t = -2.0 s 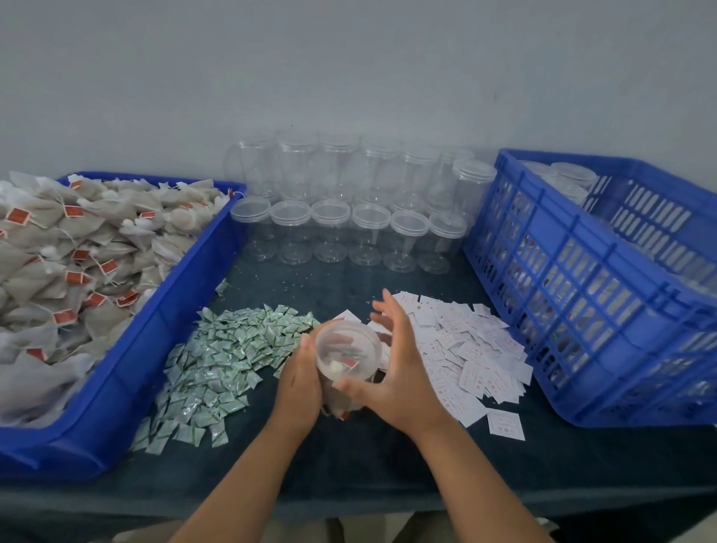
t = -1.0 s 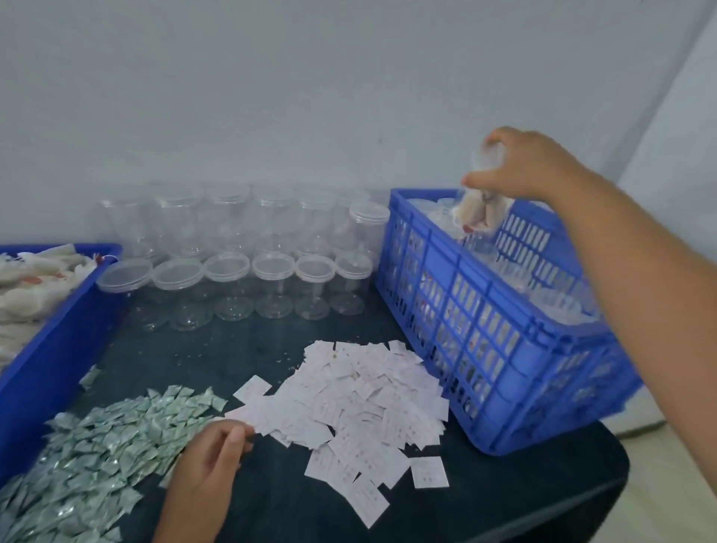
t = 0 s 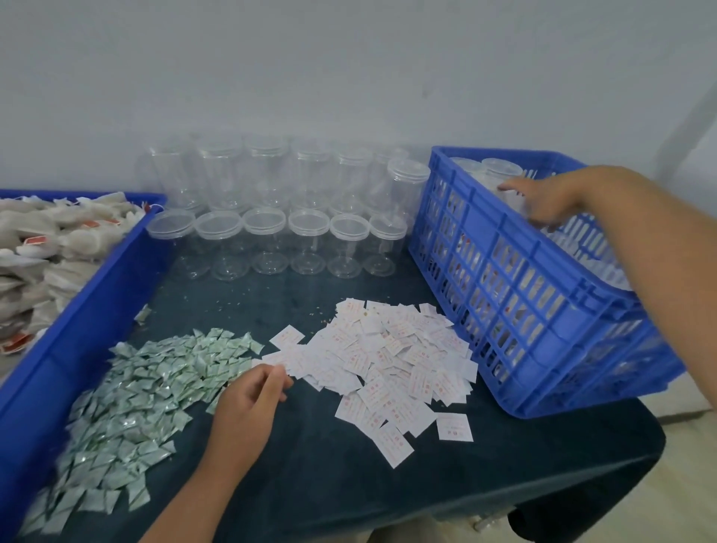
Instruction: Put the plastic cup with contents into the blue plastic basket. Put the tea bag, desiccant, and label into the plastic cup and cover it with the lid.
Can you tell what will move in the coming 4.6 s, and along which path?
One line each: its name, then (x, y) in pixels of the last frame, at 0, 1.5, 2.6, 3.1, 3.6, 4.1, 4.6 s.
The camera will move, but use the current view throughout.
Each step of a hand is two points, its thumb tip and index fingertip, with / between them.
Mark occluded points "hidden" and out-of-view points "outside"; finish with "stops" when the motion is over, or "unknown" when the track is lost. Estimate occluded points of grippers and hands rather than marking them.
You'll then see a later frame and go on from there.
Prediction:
clear plastic cup: (225, 251) (225, 251) (253, 347) (270, 416) (264, 416) (250, 428) (247, 424)
clear round plastic lid: (218, 224) (218, 224) (245, 311) (249, 408) (247, 412) (224, 407) (217, 412)
left hand: (275, 368)/(289, 383) (244, 263)/(234, 259) (269, 347)/(220, 279) (288, 423)/(297, 387) (289, 432)/(249, 361) (250, 395)/(196, 406) (251, 434)/(207, 382)
right hand: (513, 234)/(494, 183) (271, 406)/(281, 434) (231, 420)/(290, 351) (232, 460)/(252, 388) (226, 454)/(253, 391) (213, 458)/(254, 384) (221, 451)/(261, 380)

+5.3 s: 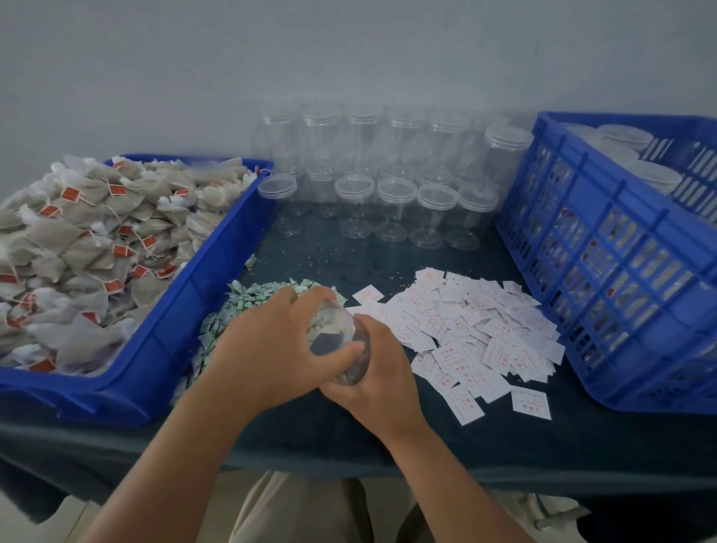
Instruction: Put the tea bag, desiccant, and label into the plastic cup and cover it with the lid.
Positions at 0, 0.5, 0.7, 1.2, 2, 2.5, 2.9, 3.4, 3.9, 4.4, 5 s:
clear plastic cup: (345, 349) (395, 322) (389, 323) (358, 341) (362, 334) (360, 336) (358, 336) (347, 338) (360, 333) (354, 335) (351, 341)
clear round plastic lid: (327, 329) (327, 368) (336, 371) (327, 373) stops
bunch of tea bags with red tags: hidden hidden hidden hidden (178, 231) (165, 240) (151, 174) (266, 176) (359, 283) (350, 295) (349, 358)
left hand: (359, 345)/(336, 297) (316, 345)/(321, 340) (326, 348)/(320, 328) (178, 236)/(181, 231) (190, 263)/(192, 256) (171, 241)/(151, 258) (157, 155)/(147, 194) (272, 115)/(268, 161) (377, 265)/(361, 282) (358, 259)/(349, 272) (352, 316)/(346, 325)
right hand: (316, 370)/(350, 318) (357, 340)/(404, 303) (354, 346)/(394, 306) (325, 382)/(358, 322) (329, 372)/(356, 321) (328, 370)/(356, 323) (326, 368)/(356, 323) (316, 376)/(352, 320) (327, 364)/(362, 319) (324, 367)/(359, 318) (320, 371)/(353, 324)

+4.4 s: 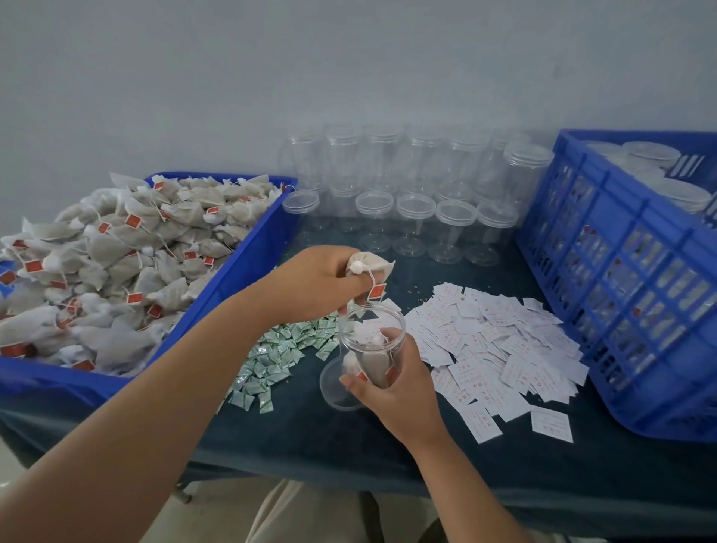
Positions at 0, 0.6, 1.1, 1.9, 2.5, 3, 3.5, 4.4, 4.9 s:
bunch of tea bags with red tags: (367, 308) (366, 370) (367, 365) (370, 362) (368, 364) (370, 367) stops
bunch of tea bags with red tags: hidden hidden hidden (194, 279) (337, 277) (364, 335) (370, 337) stops
small green desiccant packet: hidden hidden hidden hidden hidden hidden hidden (279, 348) (370, 307)
left hand: (376, 273)/(367, 285) (370, 328)/(364, 338) (206, 295)/(217, 286) (186, 259)/(170, 275) (335, 262)/(327, 271) (380, 275)/(359, 295) (191, 301)/(168, 314) (288, 348)/(280, 347) (369, 306)/(362, 305)

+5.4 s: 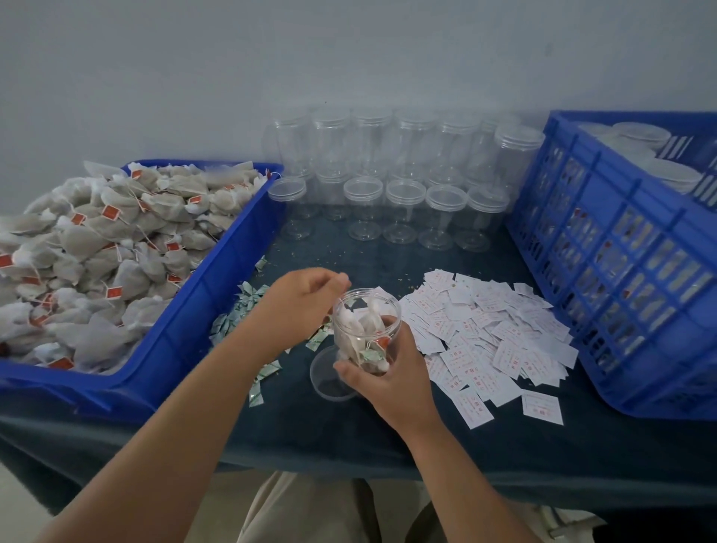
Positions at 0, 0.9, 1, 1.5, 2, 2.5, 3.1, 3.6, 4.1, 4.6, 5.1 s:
clear plastic cup: (366, 333) (371, 334) (368, 333) (368, 332) (368, 333) (372, 331) (370, 334) (378, 335) (374, 347) (376, 338) (363, 355)
clear round plastic lid: (334, 374) (334, 374) (334, 374) (334, 374) (334, 374) (334, 374) (346, 378) (306, 330) (365, 326) (361, 315) (371, 320)
small green desiccant packet: (371, 354) (377, 354) (374, 355) (374, 354) (373, 355) (376, 356) (375, 359) (383, 365) hidden hidden hidden
white paper label with red print: hidden (384, 295) (383, 294) (375, 287) (367, 283) (369, 327) (367, 329) (375, 334) hidden hidden hidden
left hand: (345, 276)/(353, 290) (377, 302)/(369, 304) (377, 307)/(367, 309) (375, 303)/(377, 299) (376, 266)/(374, 269) (326, 302)/(315, 317) (349, 382)/(329, 365) (319, 323)/(314, 325) (406, 360)/(394, 303) (409, 333)/(369, 299) (395, 348)/(406, 294)
right hand: (336, 362)/(369, 319) (339, 357)/(379, 310) (339, 359)/(379, 311) (339, 358)/(377, 313) (337, 358)/(375, 315) (340, 358)/(379, 317) (341, 360)/(377, 318) (343, 365)/(388, 320) (333, 372)/(365, 327) (336, 366)/(348, 328) (340, 367)/(361, 323)

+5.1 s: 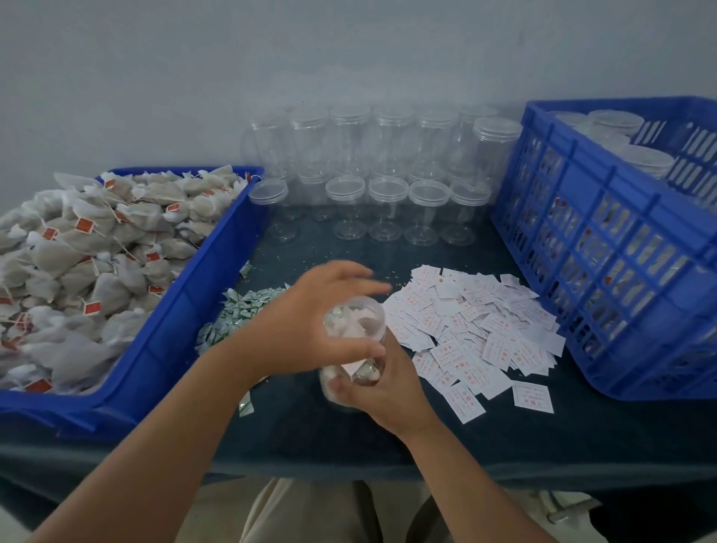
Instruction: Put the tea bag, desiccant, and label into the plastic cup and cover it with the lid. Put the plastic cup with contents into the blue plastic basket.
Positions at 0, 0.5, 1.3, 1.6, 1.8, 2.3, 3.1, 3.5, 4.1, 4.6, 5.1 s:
clear plastic cup: (352, 356) (364, 355) (355, 350) (357, 348) (346, 358) (353, 361) (373, 350) (696, 112) (675, 195) (667, 188) (667, 188)
clear round plastic lid: (355, 321) (362, 325) (357, 313) (357, 320) (345, 324) (353, 325) (373, 329) outside (682, 177) (673, 176) (673, 176)
bunch of tea bags with red tags: (352, 329) (367, 331) (353, 326) (355, 330) (344, 335) (351, 335) (373, 336) (669, 114) hidden hidden hidden
left hand: (381, 348)/(390, 293) (395, 327)/(393, 316) (370, 339)/(349, 256) (392, 353)/(362, 275) (361, 349)/(343, 266) (374, 348)/(367, 285) (333, 316)/(367, 313) (592, 269)/(577, 228) outside outside (386, 331)/(377, 346)
right hand: (329, 370)/(348, 324) (327, 377)/(348, 331) (335, 363)/(354, 318) (326, 377)/(349, 325) (332, 376)/(346, 330) (331, 379)/(349, 327) (342, 363)/(384, 308) (623, 144)/outside (654, 210)/(688, 186) (700, 96)/outside (416, 287)/(430, 313)

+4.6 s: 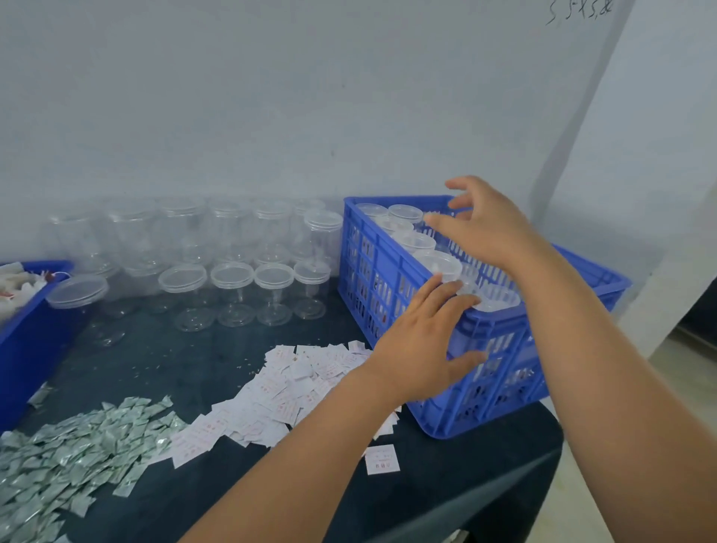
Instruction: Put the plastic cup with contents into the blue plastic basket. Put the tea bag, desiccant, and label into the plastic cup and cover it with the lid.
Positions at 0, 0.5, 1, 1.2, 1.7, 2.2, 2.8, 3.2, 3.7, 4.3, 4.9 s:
clear plastic cup: (93, 318) (93, 318) (93, 318) (93, 318) (105, 318) (165, 378) (164, 492) (190, 442) (220, 426) (190, 451) (185, 451)
clear round plastic lid: (77, 291) (77, 291) (77, 291) (77, 291) (99, 295) (140, 356) (129, 471) (55, 514) (173, 504) (150, 526) (150, 526)
left hand: (481, 347)/(469, 295) (226, 439)/(219, 459) (145, 363)/(140, 364) (124, 321)/(77, 290) (121, 308)/(75, 285) (165, 370)/(155, 322) (168, 472)/(157, 427) (83, 542)/(63, 465) (157, 484)/(155, 470) outside outside
right hand: (425, 216)/(443, 182) (249, 387)/(264, 413) (181, 472)/(207, 496) (182, 461)/(206, 487) (188, 466)/(214, 491) (136, 502)/(200, 412) (123, 541)/(162, 452) (145, 496)/(206, 419) (185, 464)/(234, 404) (151, 504)/(193, 427) (156, 500)/(180, 439)

